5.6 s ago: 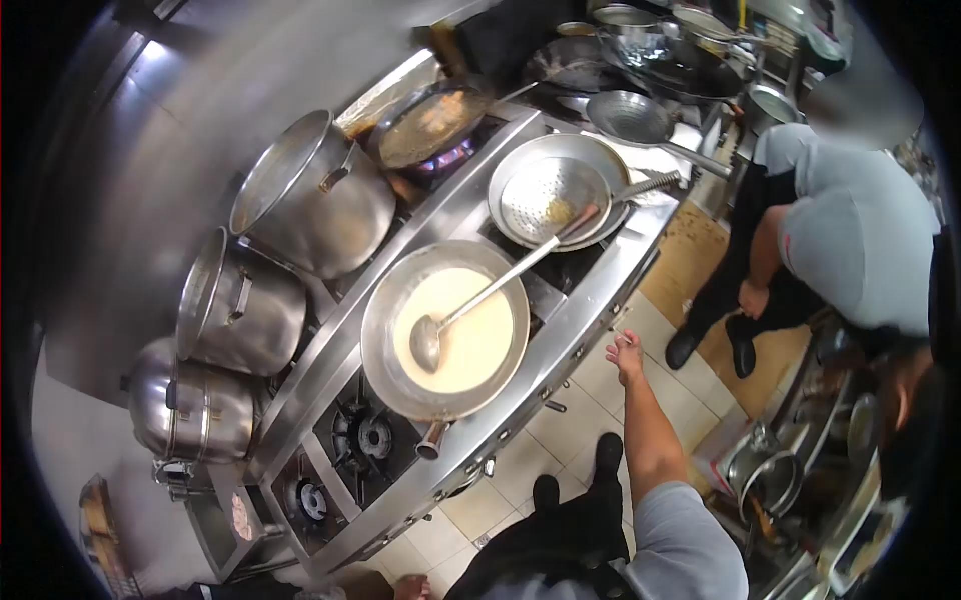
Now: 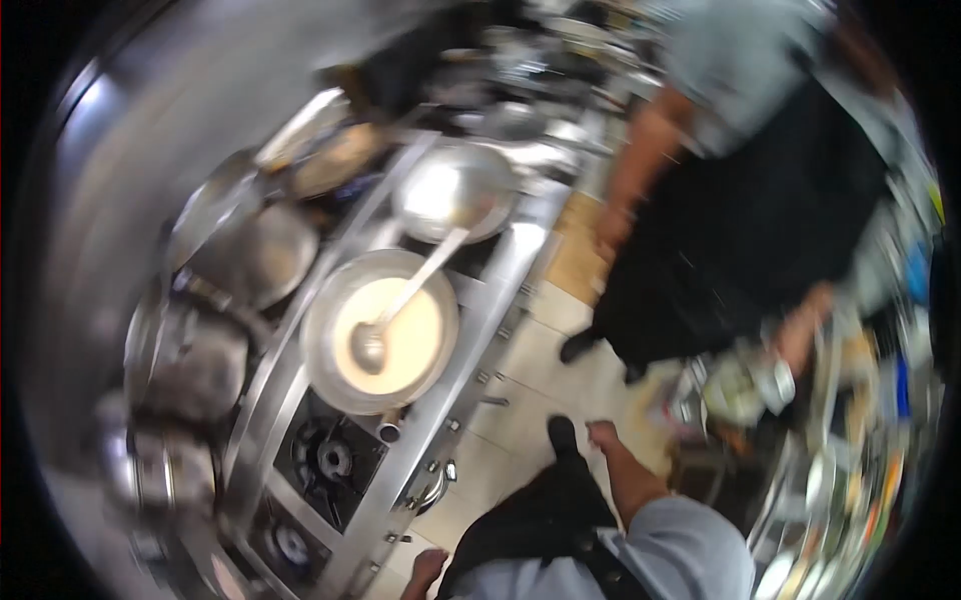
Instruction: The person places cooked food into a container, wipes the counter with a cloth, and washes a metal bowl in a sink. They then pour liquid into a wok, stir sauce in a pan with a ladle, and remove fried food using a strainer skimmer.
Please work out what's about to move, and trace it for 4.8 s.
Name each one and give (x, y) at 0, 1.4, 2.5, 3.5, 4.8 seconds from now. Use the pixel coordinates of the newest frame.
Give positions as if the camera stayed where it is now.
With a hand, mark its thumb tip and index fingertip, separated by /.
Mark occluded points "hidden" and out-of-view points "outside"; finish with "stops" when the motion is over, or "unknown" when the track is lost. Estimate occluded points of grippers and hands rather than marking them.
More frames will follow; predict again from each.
left hand: (446, 557)/(447, 555) outside outside unknown

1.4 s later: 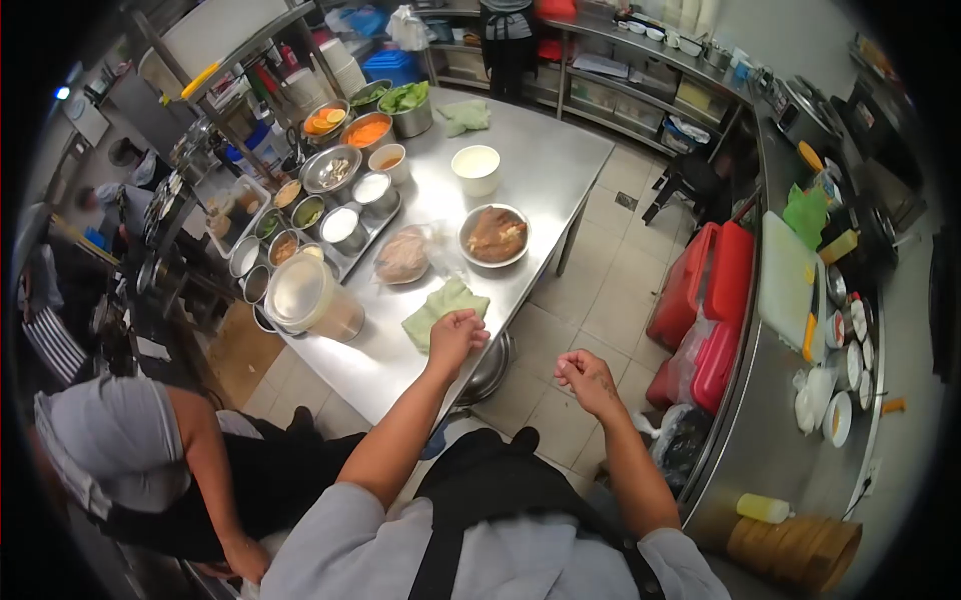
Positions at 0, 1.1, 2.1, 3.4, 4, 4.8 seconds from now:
small metal bowl: (494, 235) (494, 213) (455, 134) (448, 135) (451, 131) (478, 120)
left hand: (472, 316)/(471, 309) (475, 247)/(470, 248) (441, 159)/(436, 162) (435, 162)/(430, 165) (442, 153)/(436, 155) (466, 145)/(464, 137)
right hand: (561, 360)/(559, 360) (512, 190)/(509, 196) (466, 117)/(465, 118) (460, 117)/(458, 120) (459, 117)/(456, 119) (486, 110)/(481, 110)

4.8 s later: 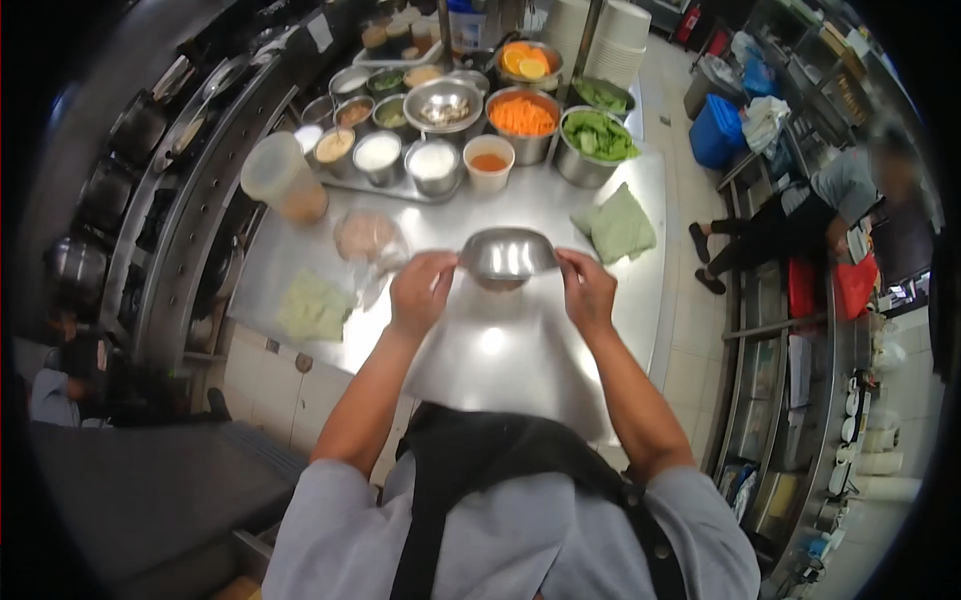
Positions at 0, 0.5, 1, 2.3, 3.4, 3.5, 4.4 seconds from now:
small metal bowl: (508, 253) (518, 247) (469, 235) (230, 397) (246, 398) (247, 398) (260, 437)
white paper food container: (500, 285) (500, 285) (511, 279) (532, 308) (532, 308) (532, 308) hidden
light green wiping cloth: (314, 306) (314, 306) (314, 306) (314, 306) (314, 306) (314, 306) (287, 318)
left hand: (450, 254)/(453, 247) (469, 270)/(470, 264) (439, 273)/(434, 274) (227, 430)/(227, 430) (237, 427)/(237, 427) (239, 425)/(239, 425) (261, 465)/(261, 465)
right hand: (565, 256)/(564, 248) (571, 249)/(568, 243) (531, 280)/(535, 295) (504, 256)/(509, 254) (307, 325)/(305, 313) (220, 408)/(213, 385) (301, 317)/(293, 306)

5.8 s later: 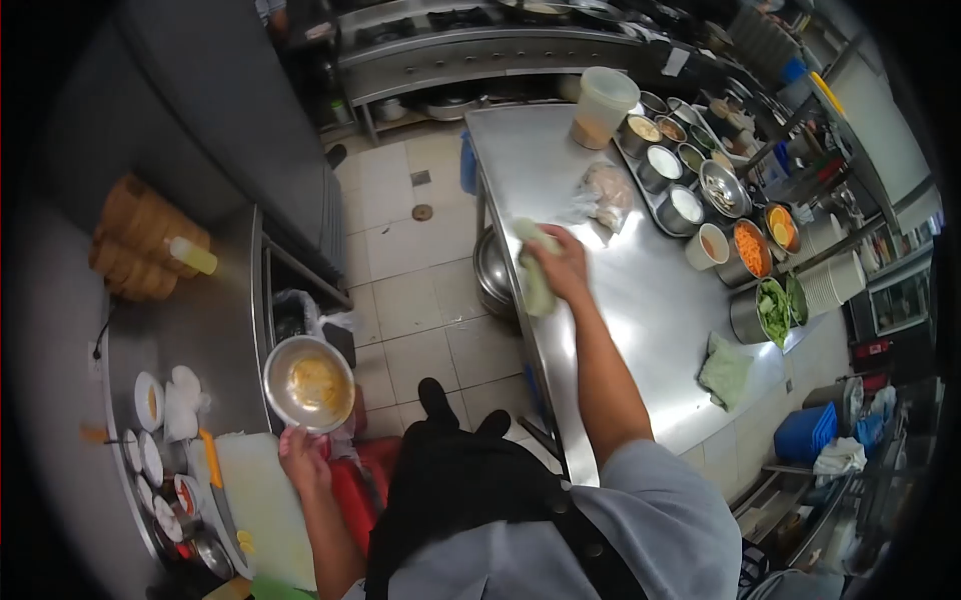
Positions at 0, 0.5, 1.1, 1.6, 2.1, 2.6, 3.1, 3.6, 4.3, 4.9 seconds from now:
small metal bowl: (309, 385) (305, 371) (284, 274) (278, 229) (307, 163) (325, 119) (348, 104) (362, 79) (364, 97) (350, 105)
light green wiping cloth: (535, 270) (473, 235) (522, 219) (559, 268) (570, 253) stops
left hand: (300, 423)/(296, 419) (292, 411)/(289, 408) (267, 308)/(271, 307) (260, 255)/(260, 256) (289, 183)/(288, 183) (308, 132)/(306, 133) (331, 110)/(330, 111) (345, 83)/(344, 85) (344, 101)/(342, 103) (331, 111)/(331, 113)
right hand: (535, 240)/(544, 227) (486, 229)/(494, 219) (506, 210)/(506, 189) (549, 259)/(569, 241) (437, 124)/(448, 118) (448, 75)/(455, 70) (459, 83)/(469, 82) stops

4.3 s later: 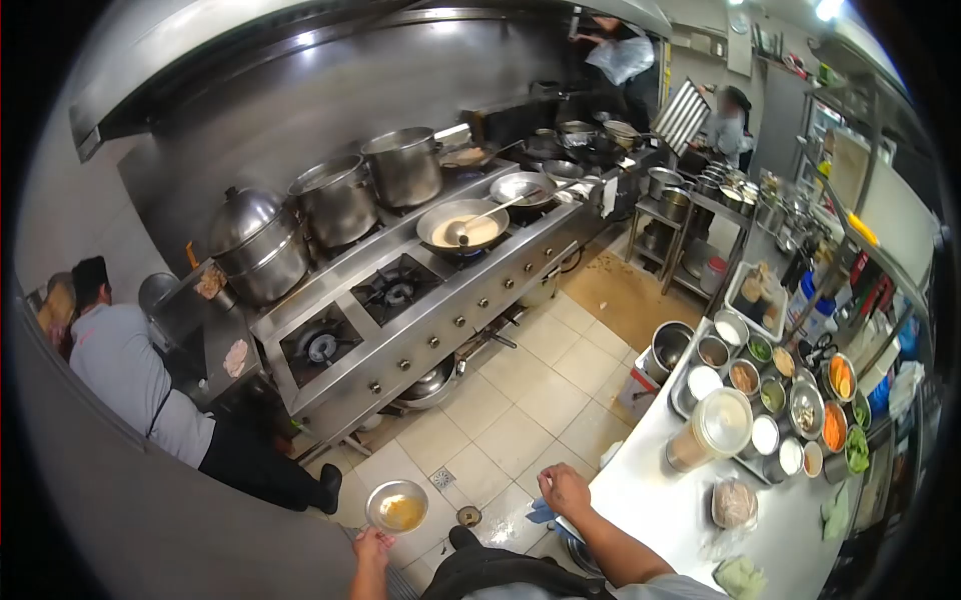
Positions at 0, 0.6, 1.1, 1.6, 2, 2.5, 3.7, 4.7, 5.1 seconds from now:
small metal bowl: (396, 507) (396, 536) (393, 524) (393, 519) (396, 524) (389, 526) (382, 541) stops
left hand: (377, 524)/(375, 525) (379, 555)/(380, 555) (375, 544)/(374, 544) (373, 539)/(372, 539) (376, 542)/(376, 543) (371, 545)/(371, 545) (376, 560)/(373, 560) stops

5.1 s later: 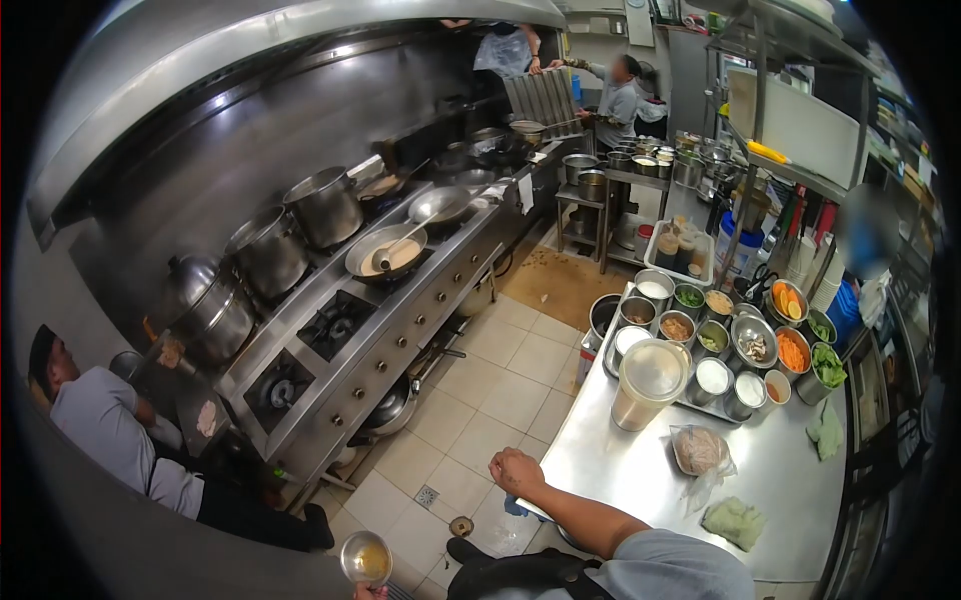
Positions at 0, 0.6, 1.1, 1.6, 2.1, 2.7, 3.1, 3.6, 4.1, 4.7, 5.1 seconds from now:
small metal bowl: (366, 559) (367, 561) (367, 557) (368, 559) (371, 558) (374, 558) (371, 555) (374, 545) (378, 535) (383, 528) (387, 527)
left hand: (363, 581)/(368, 582) (366, 582)/(368, 581) (364, 579)/(366, 576) (364, 578)/(367, 579) (366, 577)/(370, 577) (367, 576)/(371, 577) (373, 576)/(374, 577) (371, 566)/(369, 564) (371, 555)/(366, 555) (376, 548)/(371, 548) (377, 547)/(373, 547)
right hand: (495, 463)/(499, 463) (494, 463)/(498, 464) (493, 463)/(496, 464) (492, 463)/(496, 463) (493, 463)/(497, 463) (495, 463)/(499, 463) (493, 462)/(497, 461) (633, 441)/(615, 363) unknown

